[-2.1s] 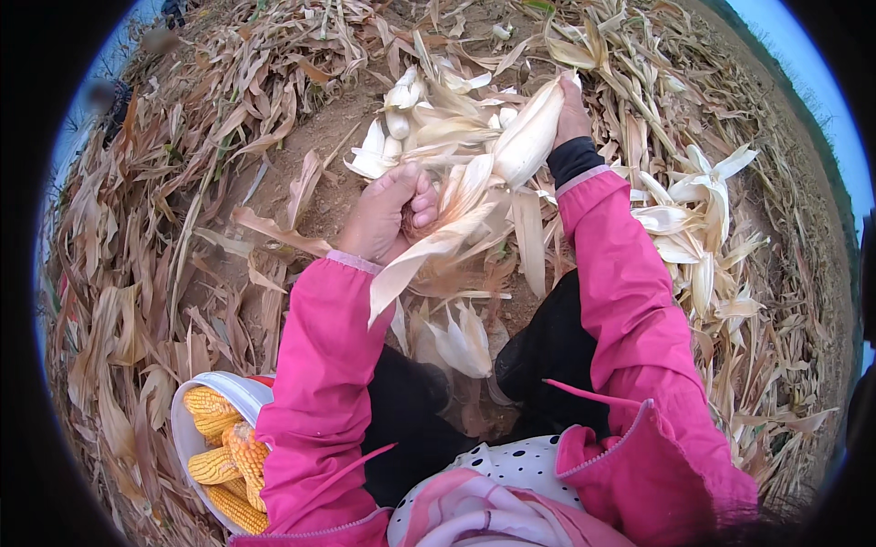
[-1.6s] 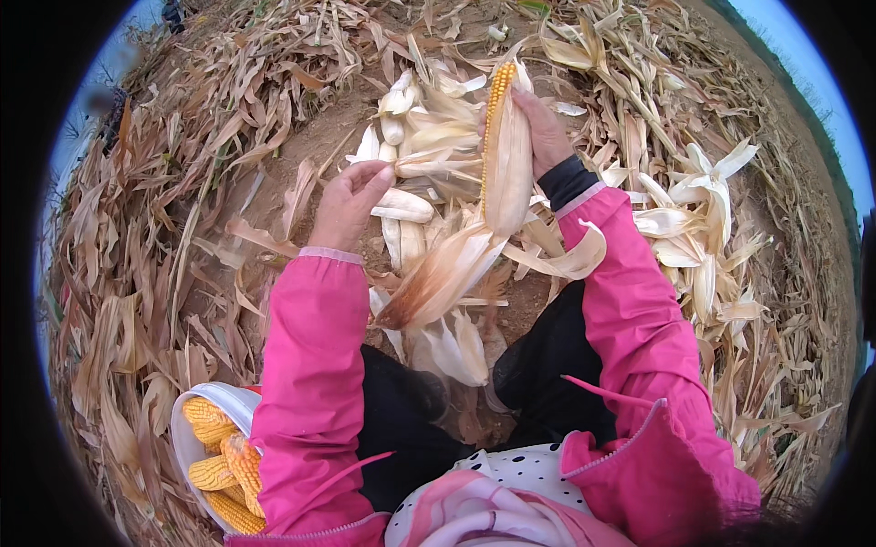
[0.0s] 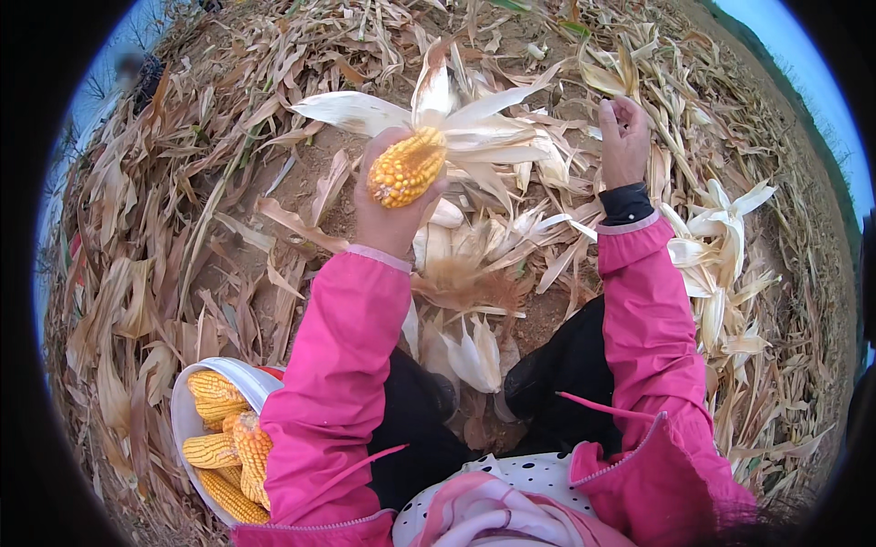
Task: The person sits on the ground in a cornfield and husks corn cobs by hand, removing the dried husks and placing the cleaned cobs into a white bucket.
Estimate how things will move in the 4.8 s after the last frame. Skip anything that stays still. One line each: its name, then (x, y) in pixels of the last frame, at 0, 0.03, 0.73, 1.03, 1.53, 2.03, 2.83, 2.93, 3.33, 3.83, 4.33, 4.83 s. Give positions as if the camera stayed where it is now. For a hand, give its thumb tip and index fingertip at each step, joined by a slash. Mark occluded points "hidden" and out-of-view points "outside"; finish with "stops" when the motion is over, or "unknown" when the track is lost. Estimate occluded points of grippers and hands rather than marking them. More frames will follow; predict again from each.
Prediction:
large yellow corn cob: (407, 167) (415, 171) (448, 223) (415, 237) (426, 254) (438, 273) hidden hidden hidden hidden (375, 241) hidden
bunch of pale dried husks: (438, 116) (441, 112) (416, 134) (406, 163) (428, 186) (476, 133) (461, 131) (463, 129) (470, 117) (463, 114) (463, 112) (440, 115)
left hand: (449, 182)/(416, 134) (451, 183)/(424, 135) (450, 184)/(437, 165) (414, 178)/(383, 145) (456, 205)/(452, 182) (472, 203)/(462, 186) (485, 198)/(470, 173) (486, 201)/(469, 178) (469, 194)/(453, 175) (465, 202)/(441, 185) (467, 209)/(438, 195) (461, 202)/(448, 177)
right hand: (600, 106)/(608, 106) (590, 106)/(588, 108) (435, 216)/(440, 177) (494, 181)/(482, 180) (427, 199)/(418, 177) (449, 146)/(436, 161) (467, 139)/(479, 126) (454, 155)/(466, 140) (451, 153)/(448, 135) (457, 138)/(452, 142) (461, 136)/(462, 127) (432, 163)/(427, 142)

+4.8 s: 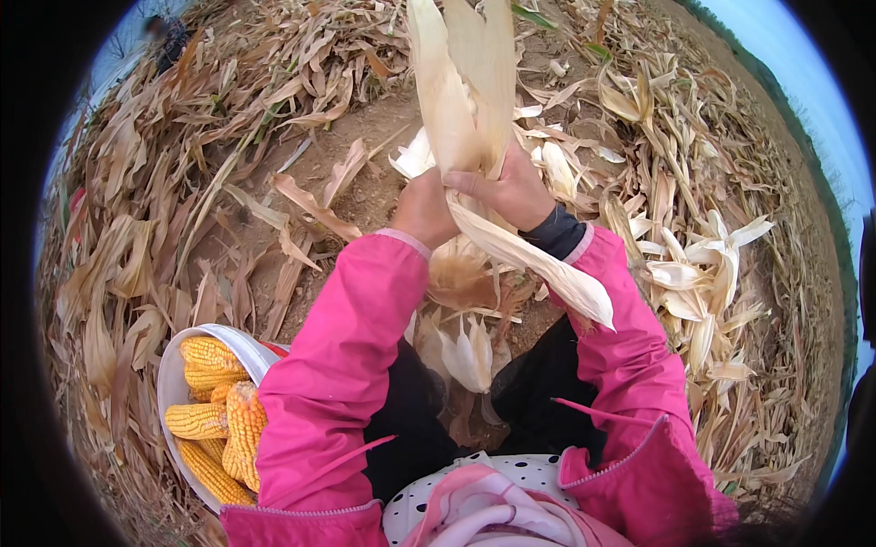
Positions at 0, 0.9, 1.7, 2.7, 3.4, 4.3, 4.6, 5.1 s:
large yellow corn cob: hidden hidden (451, 219) hidden (453, 265) (463, 265) (457, 255) (447, 249)
bunch of pale dried husks: (472, 116) (513, 108) (694, 108) (529, 102) (544, 92) (622, 103) (510, 80) (515, 75)
left hand: (480, 200)/(469, 176) (497, 197)/(489, 180) (432, 146)/(429, 128) (474, 178)/(467, 147) (463, 194)/(466, 161) (460, 167)/(477, 148) (473, 182)/(475, 155) (473, 199)/(483, 167)
right hand: (462, 159)/(459, 139) (514, 112)/(499, 118) (672, 97)/(660, 101) (483, 143)/(479, 121) (506, 116)/(491, 117) (611, 102)/(592, 99) (489, 169)/(492, 114) (495, 118)/(483, 116)

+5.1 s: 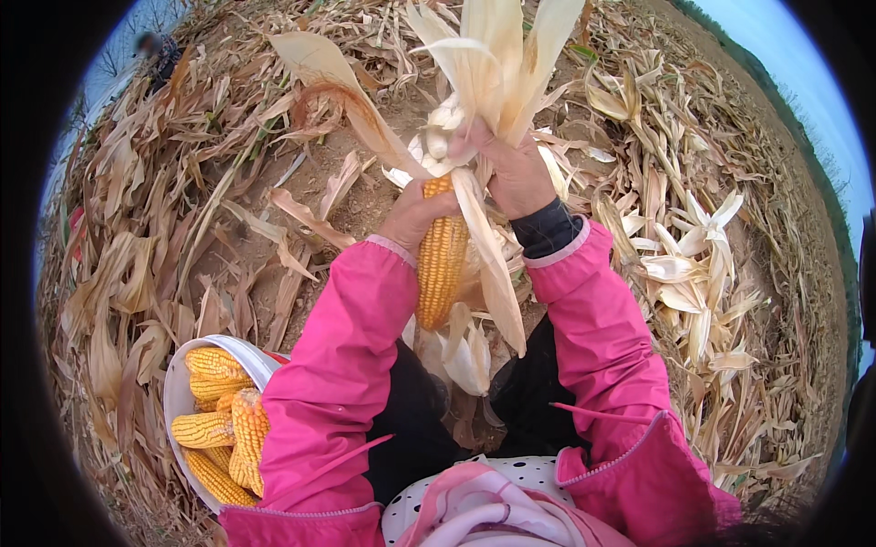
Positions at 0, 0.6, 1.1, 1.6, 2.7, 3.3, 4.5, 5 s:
large yellow corn cob: (439, 253) (445, 258) (444, 246) (449, 232) (449, 238) (436, 237) (442, 220) (394, 206)
bunch of pale dried husks: (495, 82) (391, 130) (482, 80) (591, 82) (532, 91) (476, 101) hidden hidden
left hand: (462, 204)/(471, 172) (472, 191)/(463, 162) (481, 216)/(473, 183) (483, 202)/(467, 159) (482, 222)/(476, 182) (429, 161)/(442, 166) (389, 144)/(403, 152) (325, 151)/(333, 162)
right hand: (479, 124)/(468, 123) (435, 190)/(442, 147) (474, 117)/(465, 130) (567, 98)/(558, 108) (494, 124)/(498, 134) (486, 154)/(467, 135) (531, 148)/(517, 136) (461, 262)/(476, 254)

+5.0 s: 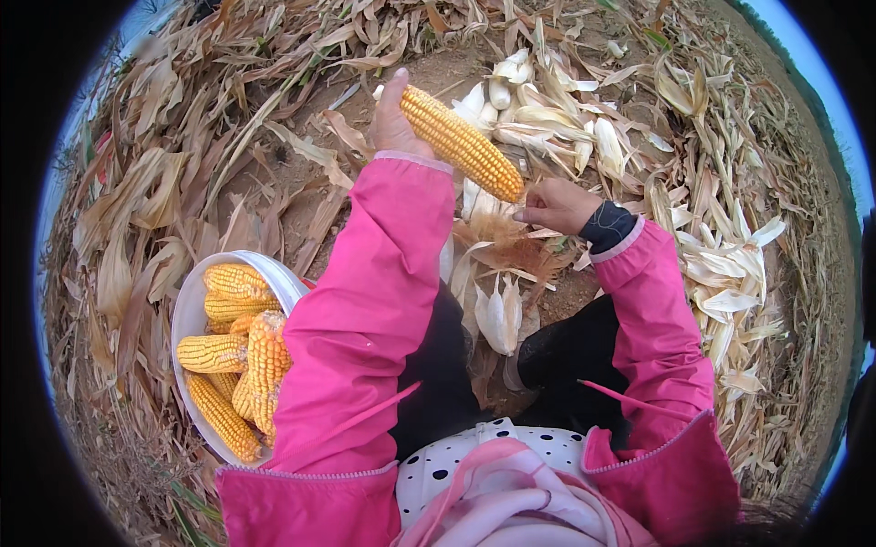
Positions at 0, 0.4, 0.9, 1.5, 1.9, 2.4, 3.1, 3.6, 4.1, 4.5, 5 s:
large yellow corn cob: (460, 144) (490, 139) (228, 259) (223, 318) stops
tuft of brown corn silk: hidden hidden hidden (490, 235) (491, 246) (495, 252) (483, 254) (546, 177) (556, 168) (530, 168) hidden
left hand: (402, 71)/(406, 85) (406, 74)/(431, 83) (411, 92)/(439, 87) (392, 97)/(371, 92) (397, 90)/(378, 85) (433, 85)/(429, 74) (456, 104)/(458, 94) (502, 150)/(501, 119) (541, 144)/(546, 143) (530, 137)/(531, 139) (457, 97)/(470, 101)
right hand: (521, 213)/(536, 208) (497, 182)/(495, 155) (253, 300)/(227, 237) (544, 98)/(543, 97) (497, 247)/(500, 220) (511, 232)/(518, 234) (506, 217)/(503, 220) (541, 153)/(551, 167) (558, 141)/(559, 140) (547, 138)/(553, 127) (510, 231)/(506, 224)

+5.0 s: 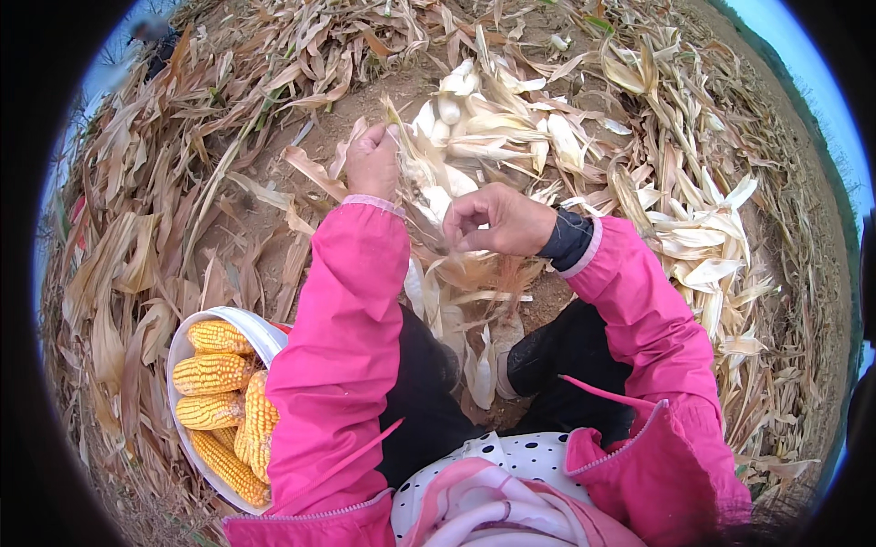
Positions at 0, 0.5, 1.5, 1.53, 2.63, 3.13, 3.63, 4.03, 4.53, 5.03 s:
small moldy corn cob: (427, 175) (416, 188) (386, 184) (389, 183) (421, 204) (446, 138) (524, 134) (582, 125) (493, 152) (476, 156)
blackened moldy husk piece: hidden hidden hidden hidden hidden hidden (490, 155) (472, 152) (458, 234) (458, 234)
left hand: (393, 126)/(406, 126) (349, 124)/(363, 124) (332, 135)/(340, 133) (332, 133)/(340, 132) (413, 149)/(424, 153) (394, 129)/(414, 122) (430, 123)/(444, 127) (406, 131)/(406, 130) (493, 159)/(481, 142) (494, 163)/(481, 134)
right hand: (463, 248)/(457, 243) (487, 231)/(471, 222) (464, 301)/(460, 288) (471, 306)/(458, 286) (434, 240)/(426, 199) (462, 156)/(478, 131) (562, 98)/(536, 107) (617, 98)/(598, 96) (510, 115)/(499, 129) (489, 115)/(473, 132)

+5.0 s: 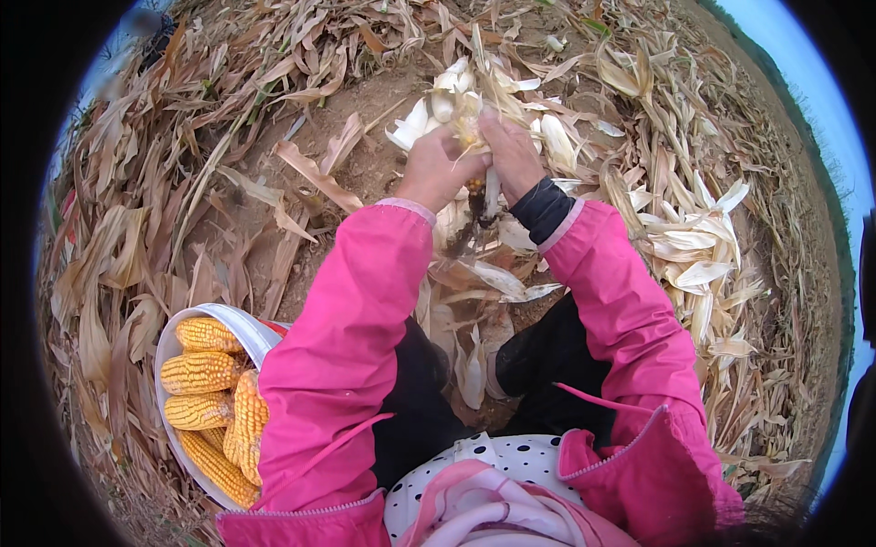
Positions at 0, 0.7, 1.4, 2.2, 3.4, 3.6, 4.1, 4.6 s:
small moldy corn cob: (472, 153) (433, 133) (402, 127) (391, 119) (726, 304) (696, 381) (651, 425) (598, 432)
left hand: (490, 161)/(478, 131) (449, 136)/(424, 113) (395, 122)/(371, 109) (389, 112)/(358, 109) (457, 180)/(463, 160) (428, 185)/(431, 168) (405, 185)/(413, 168) (400, 191)/(408, 175)
right hand: (487, 113)/(469, 129) (515, 109)/(504, 117) (496, 145)/(505, 147) (522, 121)/(518, 127) (717, 311)/(714, 317) (684, 391)/(687, 389) (636, 440)/(652, 432) (591, 445)/(606, 437)

